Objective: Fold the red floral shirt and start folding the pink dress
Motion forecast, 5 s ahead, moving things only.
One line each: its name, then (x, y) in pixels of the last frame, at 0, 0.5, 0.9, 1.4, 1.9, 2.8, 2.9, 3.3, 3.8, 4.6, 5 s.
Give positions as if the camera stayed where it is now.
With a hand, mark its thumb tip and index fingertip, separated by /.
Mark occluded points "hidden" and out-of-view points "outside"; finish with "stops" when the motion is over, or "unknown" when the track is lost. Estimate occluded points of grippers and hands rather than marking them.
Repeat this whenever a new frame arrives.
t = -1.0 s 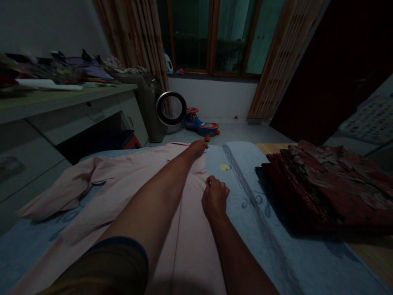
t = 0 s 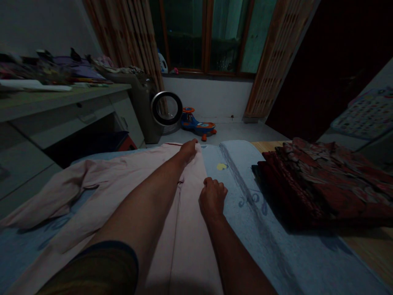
pink dress: (150, 215) (151, 213) (151, 213) (155, 216) (150, 227) (128, 260) (127, 261) (119, 263) (110, 279) (107, 290) (108, 290)
right hand: (208, 188)/(204, 184) (207, 188)/(204, 184) (207, 189)/(204, 184) (207, 189)/(205, 184) (208, 187)/(207, 183) (196, 210)/(197, 196) (199, 225)/(199, 205) outside/(206, 273) outside outside outside

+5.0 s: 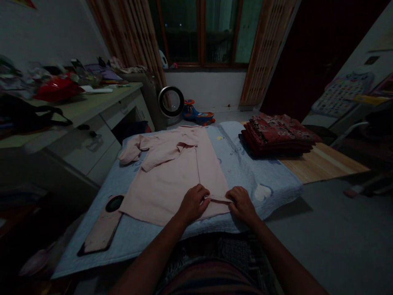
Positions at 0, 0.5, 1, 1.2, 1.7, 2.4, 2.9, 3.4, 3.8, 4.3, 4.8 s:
left hand: (209, 199)/(210, 197) (206, 199)/(209, 197) (205, 203)/(212, 198) (205, 203)/(211, 200) (205, 205)/(213, 201) (206, 202)/(211, 204) (209, 187)/(212, 181) stops
right hand: (233, 204)/(227, 200) (231, 202)/(226, 198) (233, 204)/(227, 201) (228, 197)/(230, 201) (208, 175)/(210, 166) (220, 200)/(215, 188) (214, 169)/(210, 167) (209, 166)/(207, 163) stops

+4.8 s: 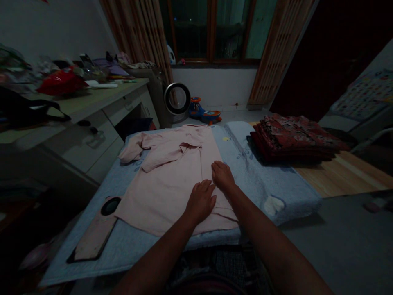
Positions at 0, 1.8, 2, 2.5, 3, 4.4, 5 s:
left hand: (214, 196)/(216, 188) (154, 154)/(151, 155) (158, 156)/(156, 154) (143, 143)/(141, 137) unknown
right hand: (214, 170)/(211, 168) (214, 172)/(212, 173) (215, 172)/(212, 173) (215, 173)/(212, 173) (211, 172)/(209, 165) (200, 141)/(199, 140) (195, 134)/(195, 135)

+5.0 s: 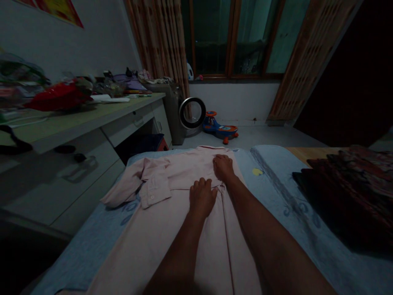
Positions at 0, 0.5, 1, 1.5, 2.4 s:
left hand: (215, 188)/(211, 183) (204, 184)/(206, 185) (204, 188)/(204, 178) (205, 189)/(203, 179) (194, 182)/(188, 180)
right hand: (214, 162)/(213, 162) (201, 164)/(202, 162) (205, 160)/(202, 154) (219, 159)/(217, 155) (222, 159)/(220, 158)

